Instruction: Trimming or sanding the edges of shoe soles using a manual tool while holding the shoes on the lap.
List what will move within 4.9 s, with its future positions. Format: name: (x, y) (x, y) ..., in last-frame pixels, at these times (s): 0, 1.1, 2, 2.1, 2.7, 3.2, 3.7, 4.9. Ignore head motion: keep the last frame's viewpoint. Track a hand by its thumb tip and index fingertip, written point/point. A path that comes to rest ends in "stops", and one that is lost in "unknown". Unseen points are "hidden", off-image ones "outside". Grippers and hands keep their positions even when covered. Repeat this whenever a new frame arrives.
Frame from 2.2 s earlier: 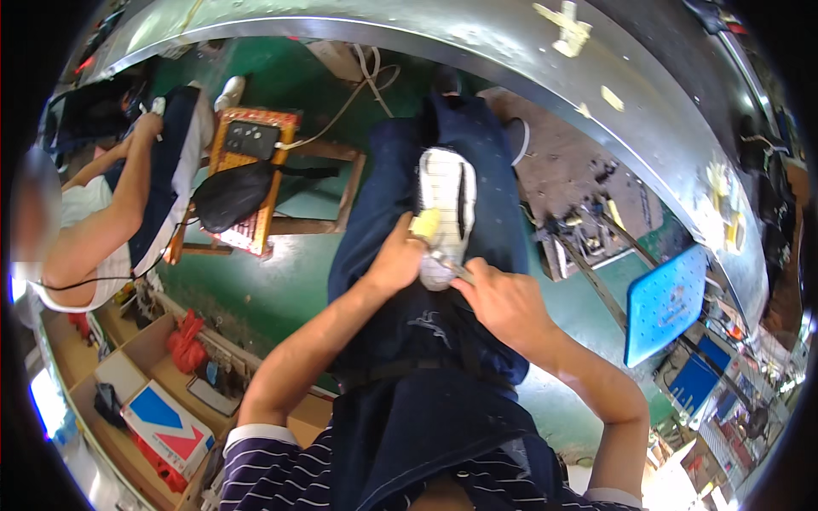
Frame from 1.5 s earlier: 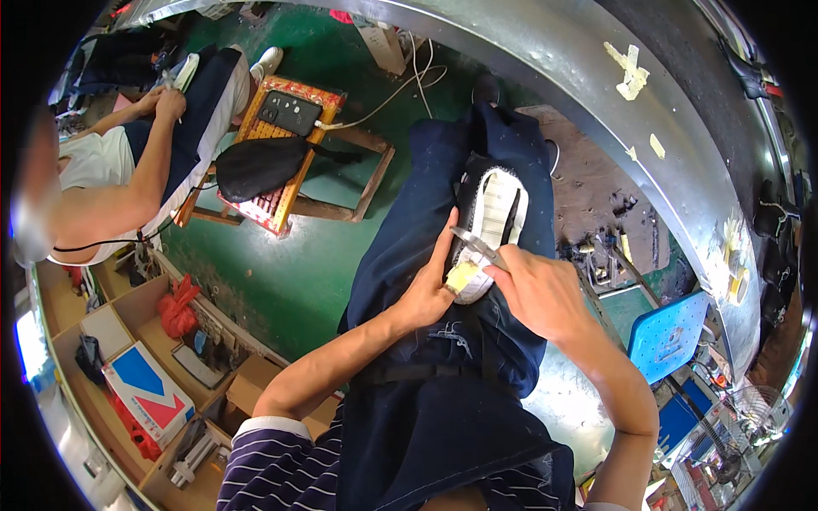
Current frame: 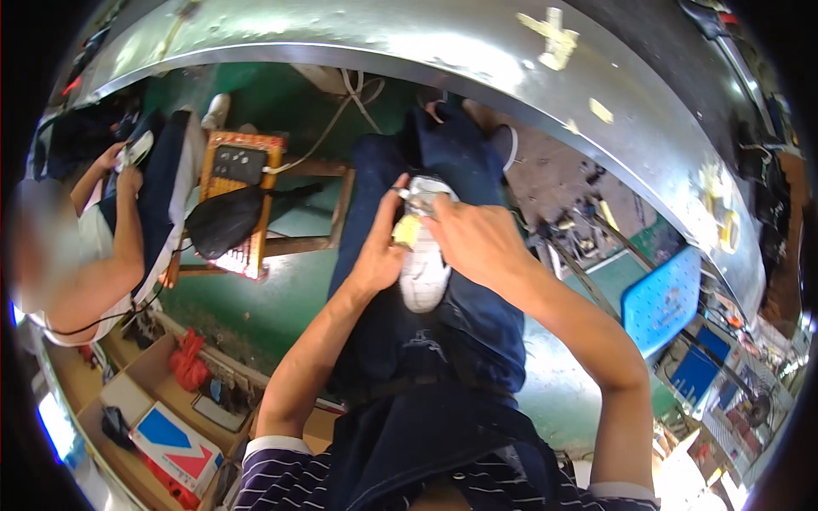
metal lasting pliers: (423, 204) (482, 239) (501, 264) (488, 273) (450, 243) (441, 249) (456, 269) (476, 309)
black boot with white insole: (424, 249) (429, 244) (454, 227) (459, 226) (443, 229) (417, 218) (437, 226) (436, 237)
left hand: (411, 241)/(407, 180) (378, 226)/(395, 181) (421, 209)/(443, 193) (423, 214)/(437, 191) (418, 223)/(407, 178) (410, 236)/(391, 196) (433, 240)/(415, 190) (432, 273)/(402, 213)
right hand: (427, 221)/(446, 215) (432, 290)/(460, 247) (494, 266)/(480, 269) (488, 268)/(472, 269) (463, 261)/(484, 256) (430, 270)/(446, 266) (472, 293)/(486, 279) (463, 305)/(473, 323)

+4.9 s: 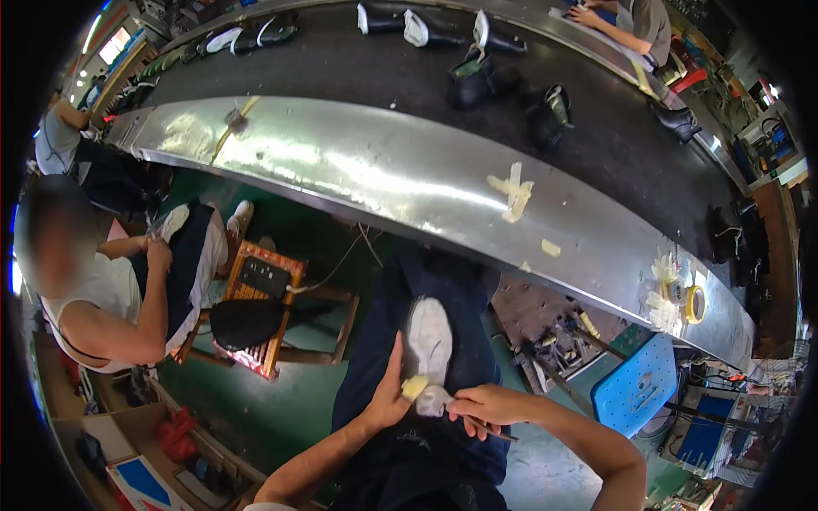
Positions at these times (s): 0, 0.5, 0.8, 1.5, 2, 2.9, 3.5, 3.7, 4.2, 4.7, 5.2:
metal lasting pliers: (460, 411) (440, 369) (440, 366) (450, 381) (486, 339) (489, 330) (555, 257) (574, 233) (584, 248) stops
black boot with white insole: (427, 354) (441, 339) (442, 342) (442, 344) (443, 346) (431, 346) (425, 341) (426, 336) (416, 329) (407, 341) (559, 282)
left hand: (423, 383)/(400, 333) (435, 394)/(410, 315) (444, 398)/(411, 318) (430, 331)/(434, 307) (439, 347)/(438, 307) (399, 317)/(427, 319) (401, 315)/(433, 310) (403, 309)/(437, 304) (379, 313)/(429, 313) (400, 330)/(385, 305) (382, 322)/(396, 309)
right hand: (449, 408)/(458, 424) (450, 386)/(457, 375) (448, 384)/(466, 381) (444, 363)/(451, 374) (478, 351)/(477, 352) (491, 326)/(481, 334) (544, 271)/(552, 269) (578, 244)/(589, 225) (420, 413)/(458, 338) (397, 419)/(440, 347) (597, 296)/(604, 261)

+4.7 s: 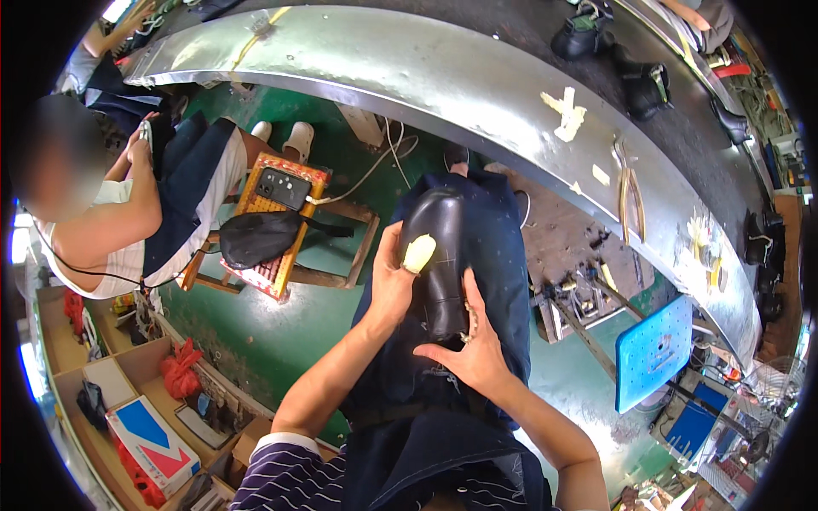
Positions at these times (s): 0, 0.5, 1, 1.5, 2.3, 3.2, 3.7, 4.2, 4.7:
black boot with white insole: (438, 262) (612, 208) (715, 141) (706, 179) (726, 187) stops
black boot with white insole: (643, 87) (643, 87) (643, 87) (643, 87) (670, 113) (690, 134) stops
black boot with white insole: hidden outside outside outside outside outside outside outside (512, 64)
left hand: (432, 249)/(417, 222) (412, 240)/(427, 228) (391, 279)/(399, 271) (384, 273)/(391, 267) (399, 278)/(403, 270) (393, 273)/(400, 266) (393, 278)/(399, 273) (397, 272)/(400, 271) (441, 226)/(470, 221)
right hand: (420, 348)/(473, 272) (640, 238)/(645, 208) (721, 149)/(726, 153) (712, 171)/(727, 181) (684, 134)/(698, 150) (705, 128)/(720, 137) (562, 18)/(573, 17) (567, 14)/(614, 11) (564, 155)/(521, 82)

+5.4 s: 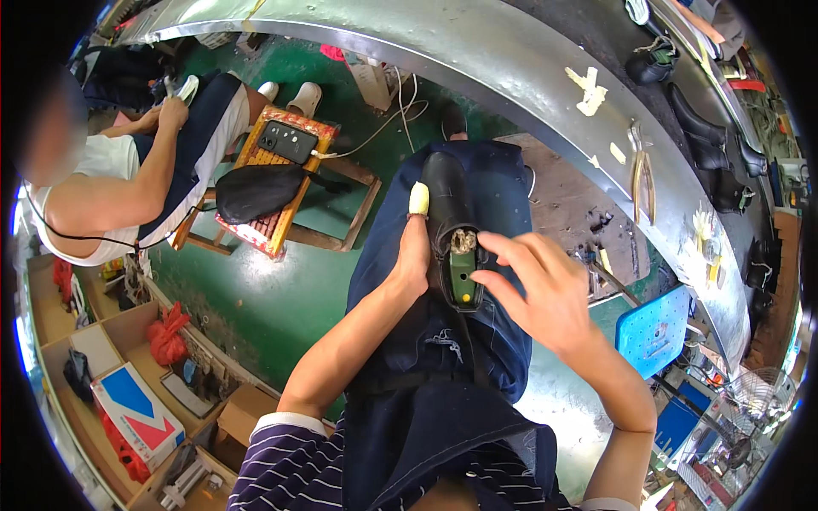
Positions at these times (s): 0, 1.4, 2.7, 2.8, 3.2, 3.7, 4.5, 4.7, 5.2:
metal lasting pliers: (640, 172) (640, 159) (482, 251) (489, 246) (471, 234) (478, 254) (483, 295) (507, 257) (506, 238)
black boot with white insole: (451, 230) (460, 233) (468, 233) (469, 230) (465, 225) (462, 238) (480, 250) (526, 257) (475, 234)
left hand: (417, 200)/(457, 199) (432, 219)/(453, 170) (437, 217)/(464, 177) (450, 204)/(469, 174) (440, 208)/(477, 179) (448, 210)/(467, 184) (487, 221)/(481, 210) (466, 366)/(483, 338) (451, 188)/(469, 187)
right hand: (484, 274)/(490, 247) (636, 175)/(643, 167) (479, 246)/(469, 241) (484, 236)/(469, 237) (456, 231)/(450, 238) (465, 260)/(463, 255) (497, 252)/(466, 271) (505, 233)/(477, 238) (499, 262)/(509, 257)

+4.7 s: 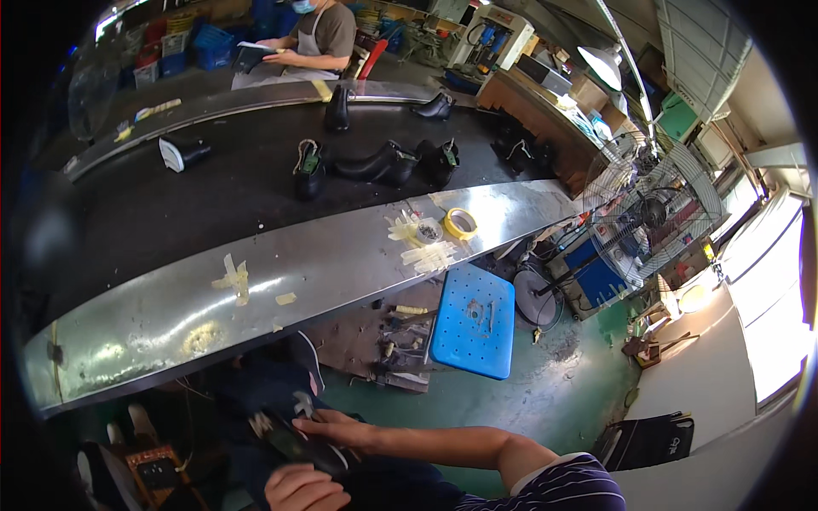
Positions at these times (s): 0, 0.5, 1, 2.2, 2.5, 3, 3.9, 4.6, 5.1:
metal lasting pliers: (320, 424) (302, 419) (296, 437) (276, 446) (274, 440) (287, 446) (291, 437) (261, 424) (332, 389)
black boot with white insole: (291, 445) (289, 436) (294, 431) (274, 444) (285, 433) (293, 431) (294, 439) (290, 437) (272, 433)
left hand: outside/(338, 499) (246, 428)/(257, 410) (281, 451)/(262, 421) (275, 459)/(257, 445) (298, 450)/(261, 437) (312, 461)/(254, 433) (268, 447)/(262, 426) (293, 438)/(256, 421) (222, 451)/(243, 417)
right hand: (293, 421)/(296, 432) (314, 437)/(317, 426) (302, 447)/(314, 437) (289, 456)/(307, 452) (284, 445)/(287, 431) (297, 452)/(304, 436) (296, 445)/(313, 446) (273, 427)/(279, 409) (331, 402)/(329, 402)

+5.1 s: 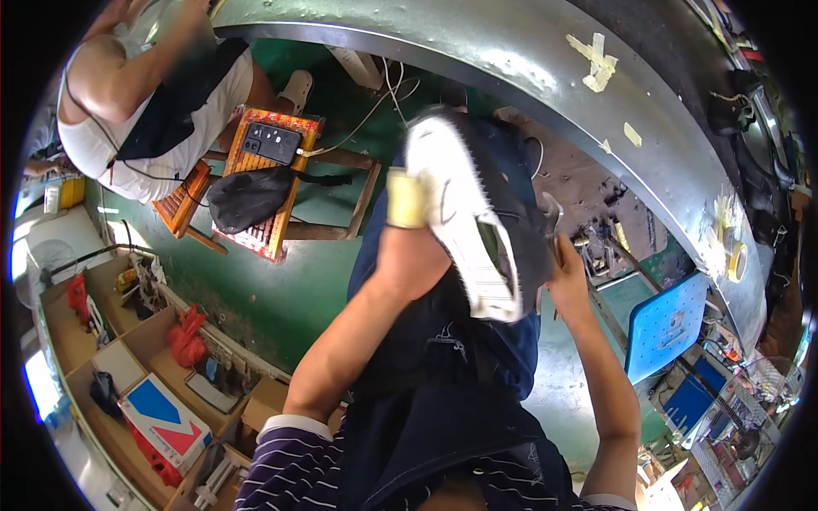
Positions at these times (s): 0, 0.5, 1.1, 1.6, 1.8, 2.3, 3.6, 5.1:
metal lasting pliers: (551, 236) (501, 245) (481, 255) (478, 258) (470, 255) (458, 264) (479, 234) (650, 139)
black boot with white insole: (470, 215) (467, 222) (479, 222) (475, 220) (465, 226) (443, 221) (454, 255) (463, 233)
left hand: (397, 181)/(453, 171) (456, 278)/(435, 206) (470, 288)/(445, 215) (463, 284)/(436, 212) (449, 263)/(446, 228) (431, 247)/(447, 244) (435, 259)/(440, 192) (449, 279)/(434, 228)
right hand: (538, 244)/(532, 240) (515, 263)/(517, 245) (497, 277)/(509, 271) (490, 279)/(507, 268) (477, 278)/(494, 271) (458, 283)/(474, 285) (483, 261)/(498, 255) (624, 152)/(633, 128)

